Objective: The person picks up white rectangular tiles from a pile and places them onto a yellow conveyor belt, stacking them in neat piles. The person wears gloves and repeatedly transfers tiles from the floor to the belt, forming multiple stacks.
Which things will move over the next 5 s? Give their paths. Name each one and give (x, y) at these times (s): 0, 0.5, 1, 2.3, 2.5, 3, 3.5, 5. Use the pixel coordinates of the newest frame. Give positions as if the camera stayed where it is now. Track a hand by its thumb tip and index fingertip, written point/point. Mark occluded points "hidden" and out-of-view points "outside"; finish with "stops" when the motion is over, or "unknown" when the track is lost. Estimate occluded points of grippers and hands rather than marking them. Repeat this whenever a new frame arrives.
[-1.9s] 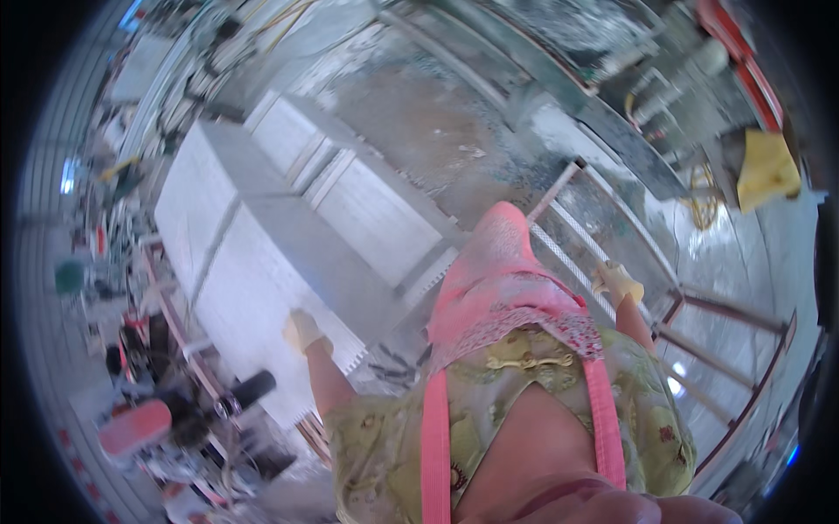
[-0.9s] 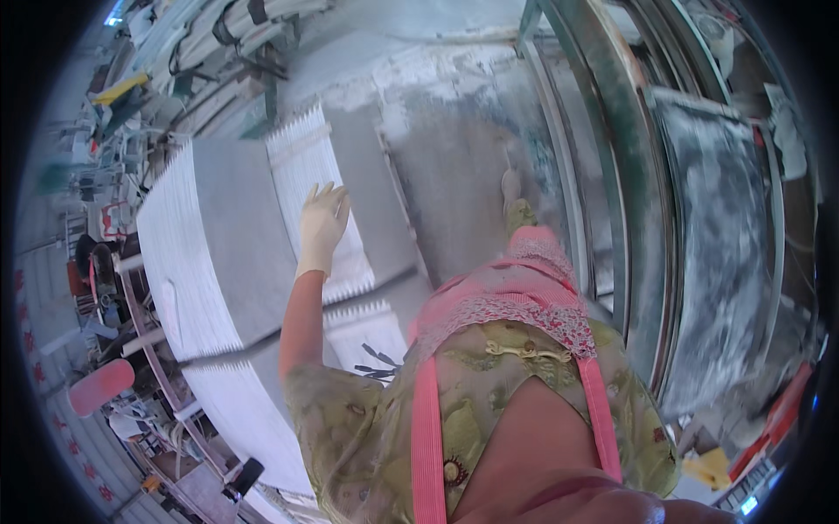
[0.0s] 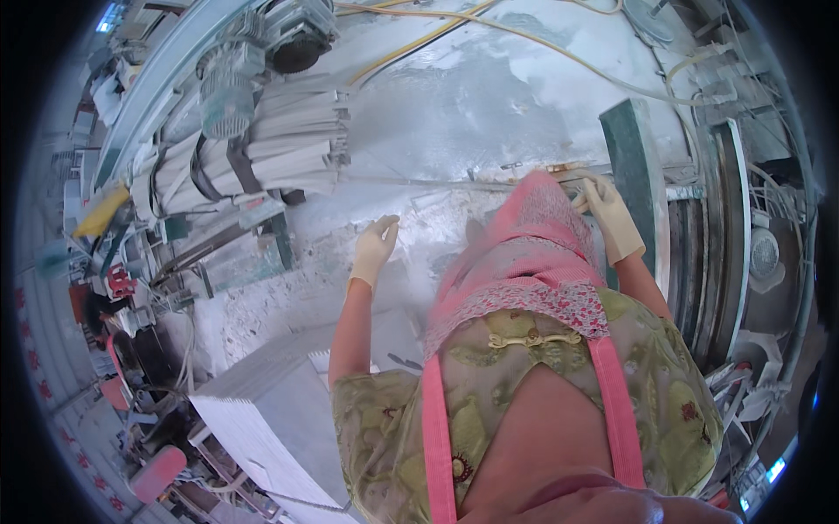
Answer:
left hand: (395, 225)/(396, 217) (384, 58)/(387, 63) outside outside outside outside outside outside
right hand: (583, 182)/(574, 178) (554, 42)/(550, 49) outside outside outside outside outside outside

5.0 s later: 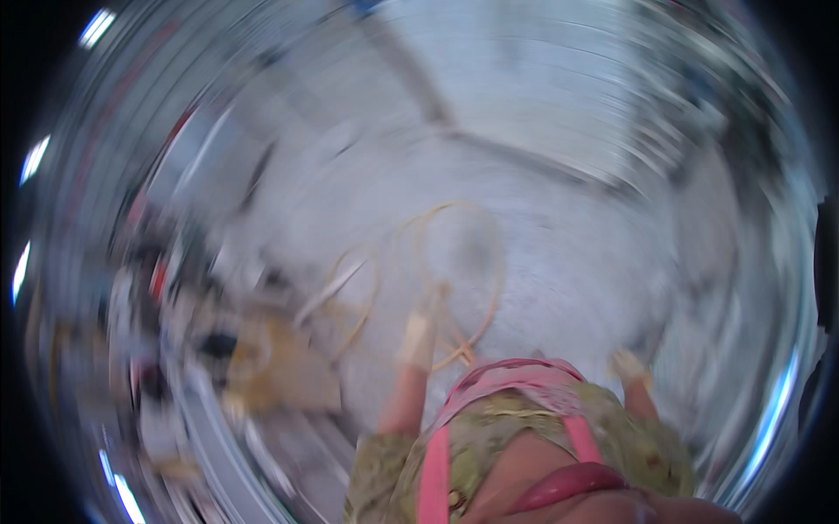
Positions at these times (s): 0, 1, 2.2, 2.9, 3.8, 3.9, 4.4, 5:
left hand: (432, 299)/(425, 292) (588, 207)/(598, 199) (665, 27)/(659, 8) (647, 19)/(642, 8) (663, 1)/outside outside outside (655, 6)/(650, 3)
right hand: (609, 363)/(608, 358) (680, 282)/(675, 287) (685, 126)/(682, 131) (678, 124)/(678, 129) (691, 113)/(692, 122) (695, 118)/(695, 127) (698, 139)/(698, 146) (719, 137)/(717, 142)

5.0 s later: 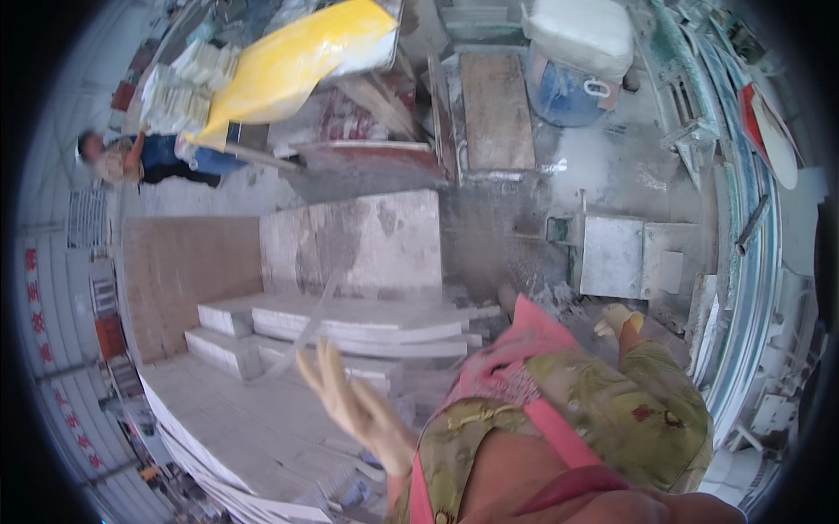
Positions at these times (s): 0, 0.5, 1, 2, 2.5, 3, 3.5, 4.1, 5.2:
left hand: (350, 382)/(330, 350) (368, 219)/(358, 184) (410, 12)/(412, 2) outside outside unknown
right hand: (602, 308)/(598, 312) (620, 258)/(615, 265) (533, 29)/(539, 48) unknown

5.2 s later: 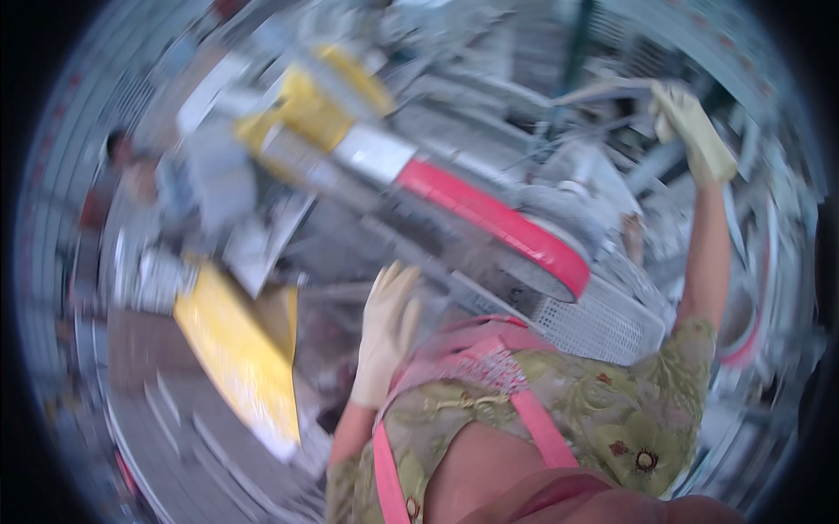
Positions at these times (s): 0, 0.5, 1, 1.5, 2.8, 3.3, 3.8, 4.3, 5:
small stack of white marble tiles: (375, 153) (375, 153) (375, 153) (375, 153) (375, 153) (391, 159) (397, 160) (395, 157) (444, 192)
left hand: (416, 301)/(417, 271) (358, 337)/(346, 309) (329, 358)/(319, 329) (326, 337)/(317, 310) (264, 368)/(245, 367) (285, 375)/(268, 379) (286, 378)/(270, 381) (284, 373)/(268, 375) (279, 368)/(265, 369)
right hand: (657, 88)/(659, 101) (371, 308)/(318, 292) (437, 225)/(407, 204) (404, 149)/(377, 112) (419, 145)/(414, 129) (370, 163)/(376, 140) (365, 168)/(366, 139) (373, 155)/(379, 136) (437, 189)/(435, 163)

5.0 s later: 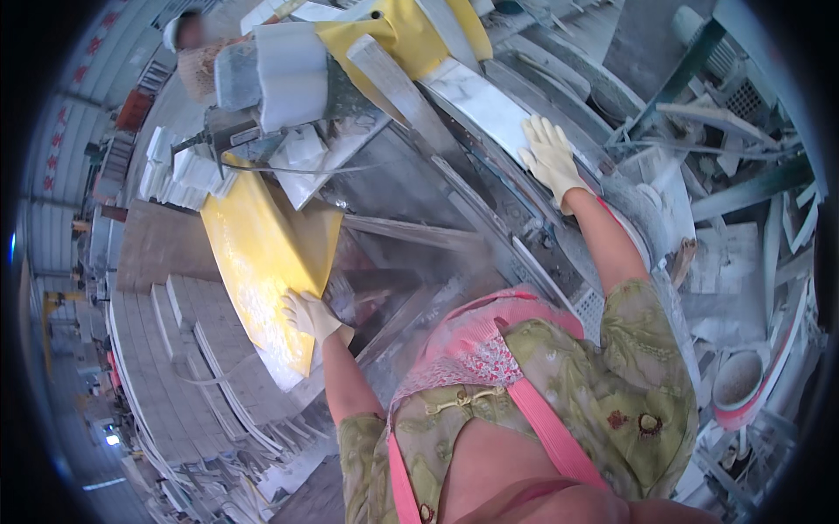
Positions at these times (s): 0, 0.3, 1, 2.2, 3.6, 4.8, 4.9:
small stack of white marble tiles: (544, 155) (544, 154) (551, 155) (556, 163) (566, 173) (573, 182) (574, 183)
right hand: (522, 148)/(526, 122) (525, 152)/(529, 125) (532, 158)/(536, 131) (544, 166)/(545, 140) (556, 174)/(557, 149) unknown

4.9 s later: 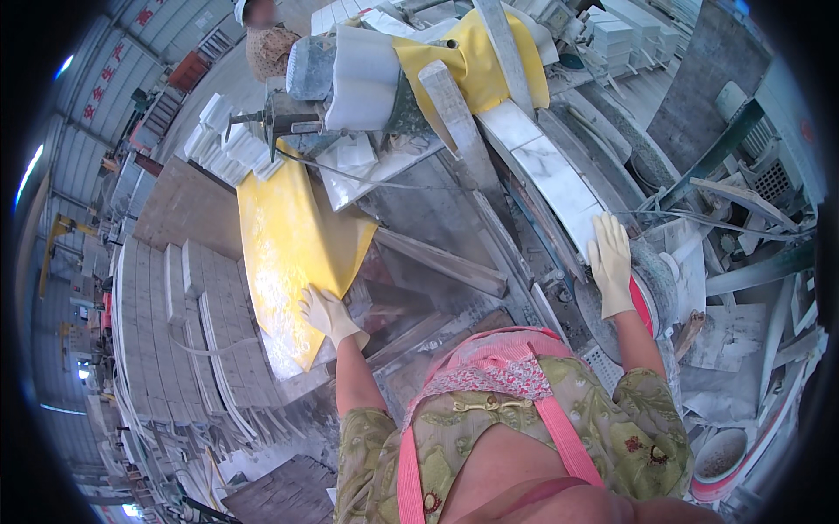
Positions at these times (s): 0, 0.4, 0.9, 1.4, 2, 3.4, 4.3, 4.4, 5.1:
small stack of white marble tiles: (602, 241) (605, 244) (608, 245) (611, 251) (602, 249) (390, 244) (304, 326) (303, 326) (297, 331)
left hand: (322, 291)/(308, 285) (323, 290)/(308, 285) (321, 292)/(307, 286) (319, 289)/(307, 284) (317, 290)/(303, 283) (337, 293)/(326, 285) (297, 308)/(294, 316) (295, 309)/(291, 317) (289, 315)/(285, 321)
right hand: (593, 242)/(598, 218) (595, 246)/(601, 221) (599, 252)/(604, 227) (600, 255)/(607, 230) (594, 258)/(594, 232) (391, 240)/(398, 233) (440, 256)/(437, 237) (522, 225)/(519, 207) (551, 193)/(548, 165)

